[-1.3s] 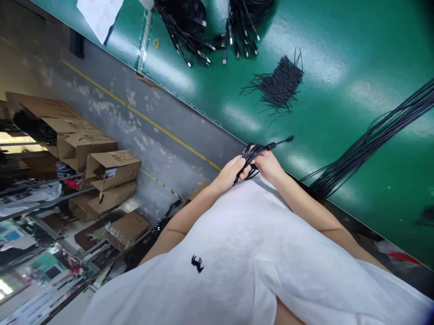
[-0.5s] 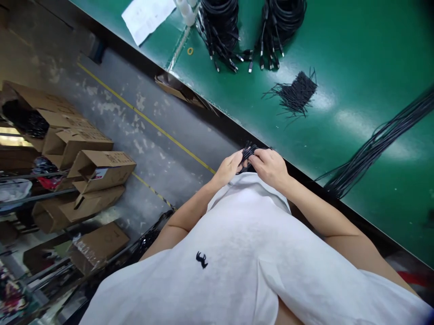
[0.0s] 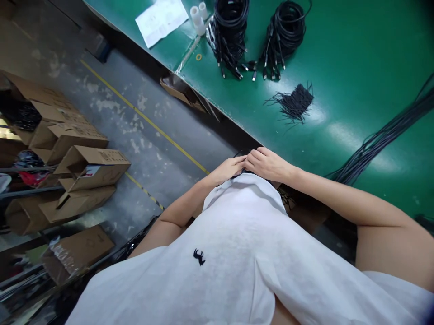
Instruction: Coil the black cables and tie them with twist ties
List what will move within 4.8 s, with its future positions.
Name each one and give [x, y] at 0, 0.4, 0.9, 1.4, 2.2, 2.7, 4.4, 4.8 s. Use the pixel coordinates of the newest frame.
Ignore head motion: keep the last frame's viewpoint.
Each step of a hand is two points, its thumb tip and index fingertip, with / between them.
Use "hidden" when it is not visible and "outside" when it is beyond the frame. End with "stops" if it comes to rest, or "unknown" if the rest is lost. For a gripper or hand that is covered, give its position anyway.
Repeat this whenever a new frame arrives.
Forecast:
black USB cable: [242, 160] [241, 169] [255, 142] [257, 146] [270, 148] [274, 101] [295, 18] [295, 18]
black USB cable: hidden hidden hidden hidden hidden hidden [303, 166] [327, 166]
left hand: [250, 160]/[249, 167] [254, 158]/[249, 163] [247, 153]/[250, 149] [246, 149]/[250, 144] [263, 144]/[261, 144] [275, 111]/[273, 117] [266, 186]/[270, 184] unknown
right hand: [247, 165]/[248, 163] [248, 162]/[250, 164] [249, 150]/[248, 151] [249, 147]/[249, 149] [264, 137]/[263, 139] [271, 123]/[264, 129] [279, 170]/[278, 170] [313, 176]/[298, 180]

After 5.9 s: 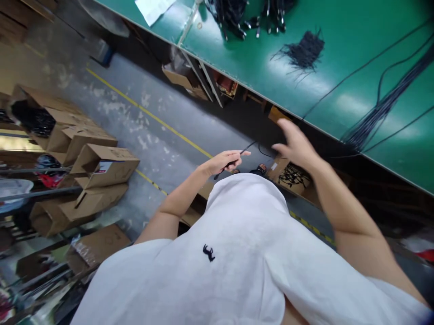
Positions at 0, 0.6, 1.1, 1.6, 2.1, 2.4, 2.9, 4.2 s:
black USB cable: [248, 149] [258, 165] [225, 149] [266, 167] [254, 159] [240, 152] [273, 156] [272, 159]
left hand: [240, 155]/[246, 156] [258, 172]/[259, 178] [203, 130]/[217, 129] [271, 165]/[270, 174] [251, 150]/[263, 151] [230, 129]/[245, 128] [271, 156]/[268, 163] [252, 134]/[259, 150]
right hand: [277, 145]/[278, 128] [263, 165]/[263, 167] [302, 150]/[298, 151] [280, 165]/[275, 170] [297, 149]/[288, 155] [304, 150]/[298, 153] [300, 164]/[282, 167] unknown

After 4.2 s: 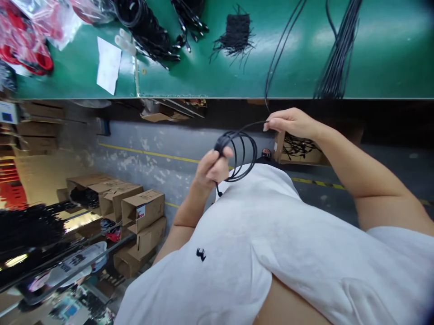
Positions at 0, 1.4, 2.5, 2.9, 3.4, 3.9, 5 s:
black USB cable: [236, 155] [198, 148] [195, 149] [232, 160] [214, 155] [232, 164] [279, 143]
left hand: [209, 144]/[220, 154] [196, 140]/[205, 143] [199, 144]/[206, 142] [223, 164]/[230, 169] [201, 152]/[208, 161] [234, 184]/[241, 187] [242, 154]/[252, 157]

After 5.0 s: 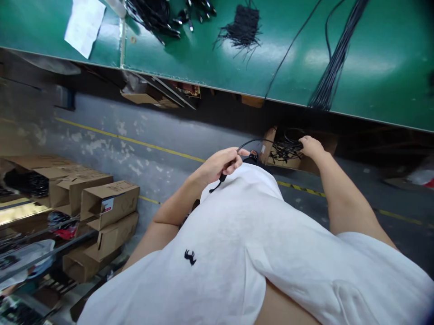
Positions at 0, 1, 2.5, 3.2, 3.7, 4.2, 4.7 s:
black USB cable: [271, 147] [234, 154] [213, 150] [184, 147] [186, 153] [206, 151] [197, 154]
left hand: [240, 152]/[248, 156] [233, 156]/[239, 165] [216, 144]/[224, 151] [146, 133]/[160, 123] [171, 144]/[173, 128] [213, 150]/[219, 148] [156, 140]/[171, 148]
right hand: [299, 148]/[295, 141] [241, 145]/[244, 148] [254, 172]/[249, 176] [282, 143]/[280, 149] [297, 130]/[293, 134] [252, 165]/[248, 166] [267, 135]/[266, 143]

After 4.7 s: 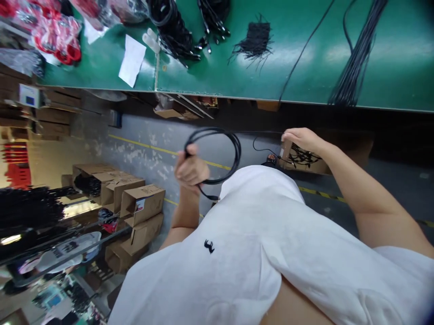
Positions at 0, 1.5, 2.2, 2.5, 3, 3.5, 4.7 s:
black USB cable: [214, 156] [248, 165] [206, 151] [239, 154] [239, 158] [251, 155] [243, 137]
left hand: [180, 144]/[192, 150] [241, 164]/[245, 175] [204, 142]/[210, 144] [246, 162]/[248, 166] [242, 152]/[241, 158] [239, 143]/[243, 155] [235, 125]/[236, 142]
right hand: [282, 137]/[282, 145] [266, 142]/[268, 146] [280, 156]/[281, 153] [262, 170]/[267, 172] [260, 159]/[258, 147] [253, 143]/[251, 139] [265, 108]/[259, 108]

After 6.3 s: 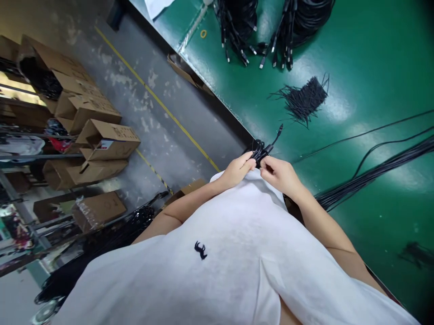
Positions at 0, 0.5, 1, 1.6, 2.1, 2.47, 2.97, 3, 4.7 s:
black USB cable: [259, 154] [254, 154] [259, 154] [268, 140] [270, 130] [275, 136] [272, 110] [274, 108] outside
black USB cable: [363, 134] [363, 134] [363, 134] [363, 134] [363, 134] [363, 134] [363, 134] [363, 134] [341, 191]
black twist tie: [260, 162] hidden hidden hidden hidden hidden [277, 130] [278, 129] hidden
left hand: [258, 159]/[258, 163] [264, 158]/[266, 161] [266, 157]/[272, 154] [263, 141]/[271, 124] [267, 147]/[270, 137] [277, 146]/[280, 137] [281, 126]/[280, 125] [282, 126]/[282, 124] [267, 200]/[276, 196]
right hand: [262, 169]/[264, 172] [266, 160]/[259, 157] [268, 156]/[271, 157] [267, 140]/[269, 140] [274, 140]/[274, 140] [278, 133]/[278, 135] [277, 131]/[280, 139] [277, 130]/[282, 138] [292, 189]/[279, 195]

